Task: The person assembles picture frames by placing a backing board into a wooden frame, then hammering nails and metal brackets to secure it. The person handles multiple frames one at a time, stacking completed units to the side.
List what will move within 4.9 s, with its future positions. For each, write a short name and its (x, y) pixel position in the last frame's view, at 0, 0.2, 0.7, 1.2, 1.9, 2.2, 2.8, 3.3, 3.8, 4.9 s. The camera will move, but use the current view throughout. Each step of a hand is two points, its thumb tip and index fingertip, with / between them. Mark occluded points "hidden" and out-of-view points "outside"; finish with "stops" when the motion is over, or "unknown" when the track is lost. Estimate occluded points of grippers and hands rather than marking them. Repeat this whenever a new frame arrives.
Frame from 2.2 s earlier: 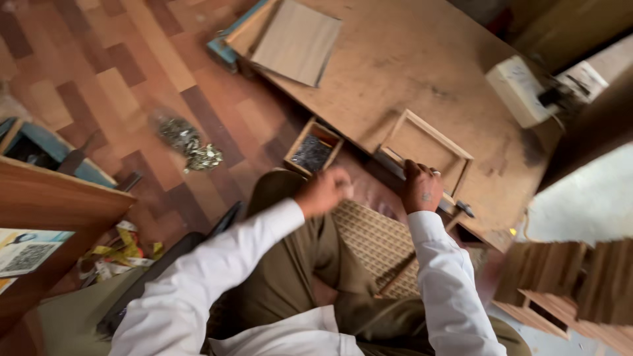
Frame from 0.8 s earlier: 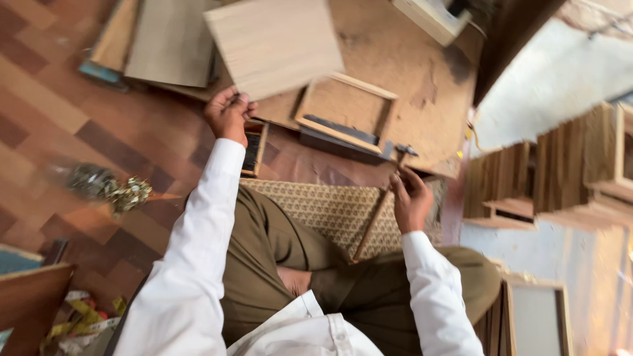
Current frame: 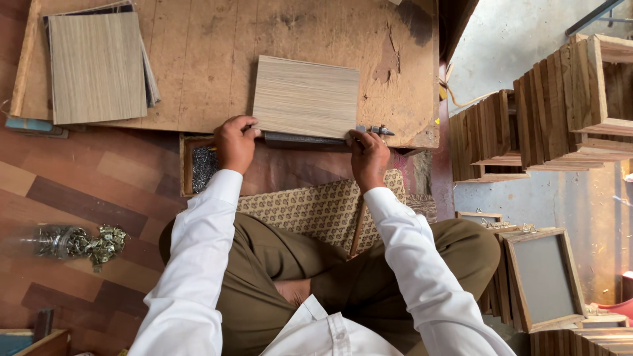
wooden-handled hammer: (364, 198) (364, 198) (364, 198) (364, 198) (364, 198) (364, 198) (364, 198) (365, 184) (355, 182) (366, 168)
left hand: (258, 130)/(256, 120) (256, 130)/(253, 121) (256, 128)/(252, 121) (228, 146)/(229, 145) (220, 165)/(226, 163) (222, 147)/(224, 143) (333, 123)/(333, 124) (336, 126)/(335, 127) (337, 128)/(338, 129) (323, 123)/(326, 122)
right hand: (350, 140)/(352, 132) (349, 138)/(351, 133) (347, 137)/(348, 130) (348, 134)/(349, 131) (352, 129)/(352, 129) (347, 129)/(346, 128) (352, 141)/(352, 133) (365, 196)/(358, 195) (367, 215)/(374, 201) (378, 213)/(383, 196)

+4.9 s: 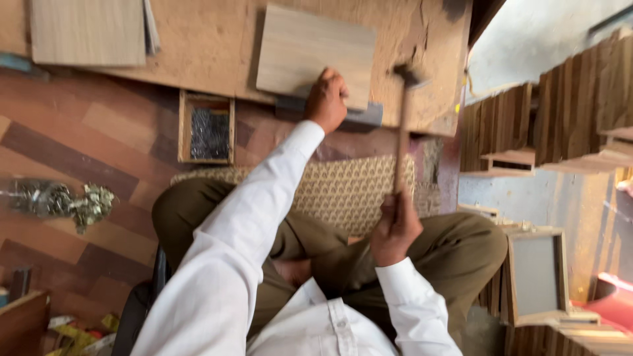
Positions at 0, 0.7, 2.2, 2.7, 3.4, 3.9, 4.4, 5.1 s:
wood-grain backing board: (315, 56) (314, 53) (337, 63) (337, 63) (339, 61) stops
wooden-handled hammer: (402, 146) (369, 158) (345, 157) (349, 155) (345, 152) (340, 152) (338, 149) (337, 146)
left hand: (337, 96)/(341, 95) (339, 97)/(343, 93) (204, 140)/(210, 139) (215, 130)/(215, 129) (300, 90)/(304, 91) (305, 98)/(305, 95) (304, 95)/(303, 94) (293, 93)/(297, 82)
right hand: (389, 198)/(396, 180) (370, 189)/(374, 182) (342, 186)/(347, 176) (347, 182)/(352, 173) (347, 181)/(352, 174) (350, 184)/(354, 175) (354, 184)/(359, 171) (354, 182)/(361, 171)

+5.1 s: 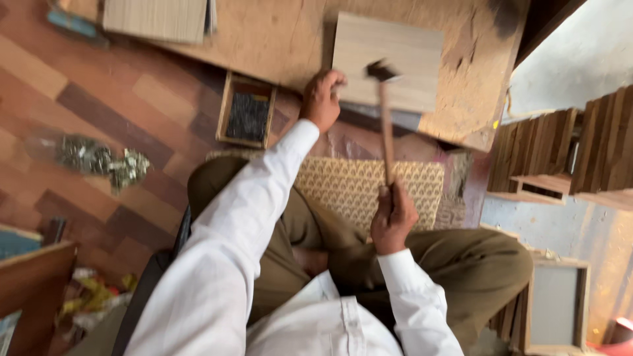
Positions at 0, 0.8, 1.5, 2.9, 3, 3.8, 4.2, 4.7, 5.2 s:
wood-grain backing board: (388, 62) (385, 101) (369, 81) (367, 64) stops
wooden-handled hammer: (388, 146) (445, 196) (445, 196) (445, 196) (445, 196) (445, 196) (445, 196) (445, 196) (453, 176)
left hand: (334, 91)/(341, 81) (351, 149)/(343, 135) (303, 88)/(295, 77) (291, 86)/(289, 88) (263, 107)/(262, 106) (255, 113)/(254, 112) (266, 95)/(268, 95) (384, 103)/(386, 103) (384, 104)/(386, 107)
right hand: (384, 187)/(393, 178) (391, 177)/(399, 168) (428, 129)/(435, 118) (405, 110)/(412, 106) (404, 111)/(411, 106) (403, 109)/(410, 105) (402, 109)/(410, 105) (403, 107)/(410, 104) (408, 179)/(400, 178)

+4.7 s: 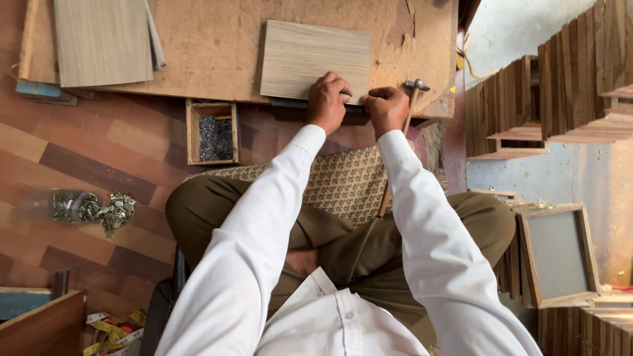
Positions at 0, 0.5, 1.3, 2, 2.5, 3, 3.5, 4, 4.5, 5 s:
wood-grain backing board: (315, 62) (316, 62) (318, 62) (319, 62) (320, 59) (329, 61) stops
wooden-handled hammer: (402, 138) (396, 147) (387, 142) (383, 142) (374, 152) (346, 144) (339, 145) stops
left hand: (344, 94)/(346, 93) (345, 95)/(347, 97) (346, 94)/(349, 94) (339, 91)/(345, 83) (338, 91)/(345, 78) (290, 97)/(288, 93) (218, 139)/(227, 133) (225, 147)/(226, 141) (263, 95)/(266, 94) (297, 94)/(295, 92)
right hand: (363, 93)/(370, 89) (385, 160)/(378, 161) (379, 186)/(384, 172) (377, 182)/(381, 172) (371, 185)/(372, 183) (347, 176)/(349, 171) stops

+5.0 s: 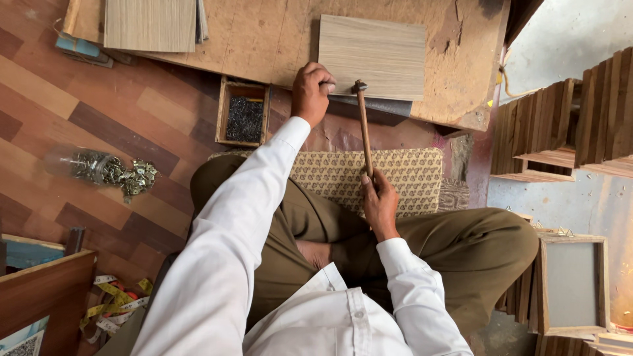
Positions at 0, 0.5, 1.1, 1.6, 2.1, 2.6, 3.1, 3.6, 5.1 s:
wooden-handled hammer: (366, 144) (362, 142) (368, 135) (381, 135) (365, 131) (424, 134) (425, 140) (419, 152) (417, 151)
left hand: (331, 87)/(330, 85) (330, 91)/(331, 87) (329, 90)/(332, 85) (320, 88)/(325, 62) (318, 84)/(325, 58) (320, 62)/(312, 46) (336, 57)/(336, 53) (353, 111)/(353, 119) (171, 172)/(162, 165)
right hand: (364, 177)/(367, 169) (370, 177)/(374, 172) (377, 174)/(383, 164) (389, 173)/(399, 164) (378, 172)/(381, 164) (417, 165)/(411, 163) (418, 162)/(405, 161) (412, 165)/(416, 159) (363, 175)/(363, 169)

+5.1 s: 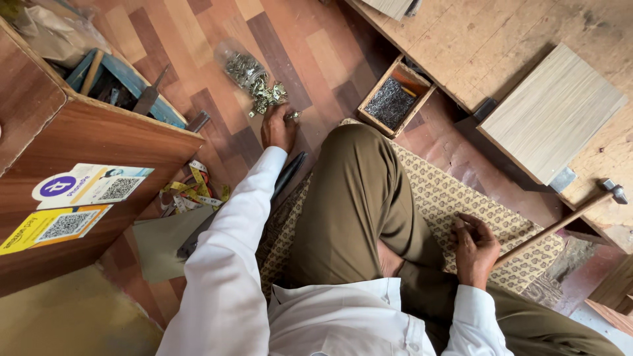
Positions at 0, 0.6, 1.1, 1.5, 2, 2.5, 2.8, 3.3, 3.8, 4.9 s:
wood-grain backing board: (552, 114) (552, 114) (552, 114) (541, 118) (534, 120) (533, 123) (532, 124) (532, 123) (531, 122) (543, 105)
small metal hanger bracket: (293, 116) hidden hidden hidden (491, 174) (489, 172) (489, 172) (492, 173) hidden (497, 148)
left hand: (294, 116)/(291, 106) (301, 94)/(300, 88) (479, 175)/(480, 166) (462, 149)/(456, 129) (477, 163)/(482, 156) (479, 164)/(482, 166) (478, 164)/(481, 163) (478, 164)/(480, 165) (479, 165)/(483, 167) (489, 146)/(481, 154)
right hand: (460, 221)/(462, 216) (459, 220)/(462, 214) (479, 190)/(482, 182) (533, 187)/(533, 185) (493, 178)/(489, 174) (493, 178)/(490, 177) (495, 178)/(491, 176) (493, 179)/(486, 175) (492, 173)/(487, 171) (491, 243)/(523, 247)

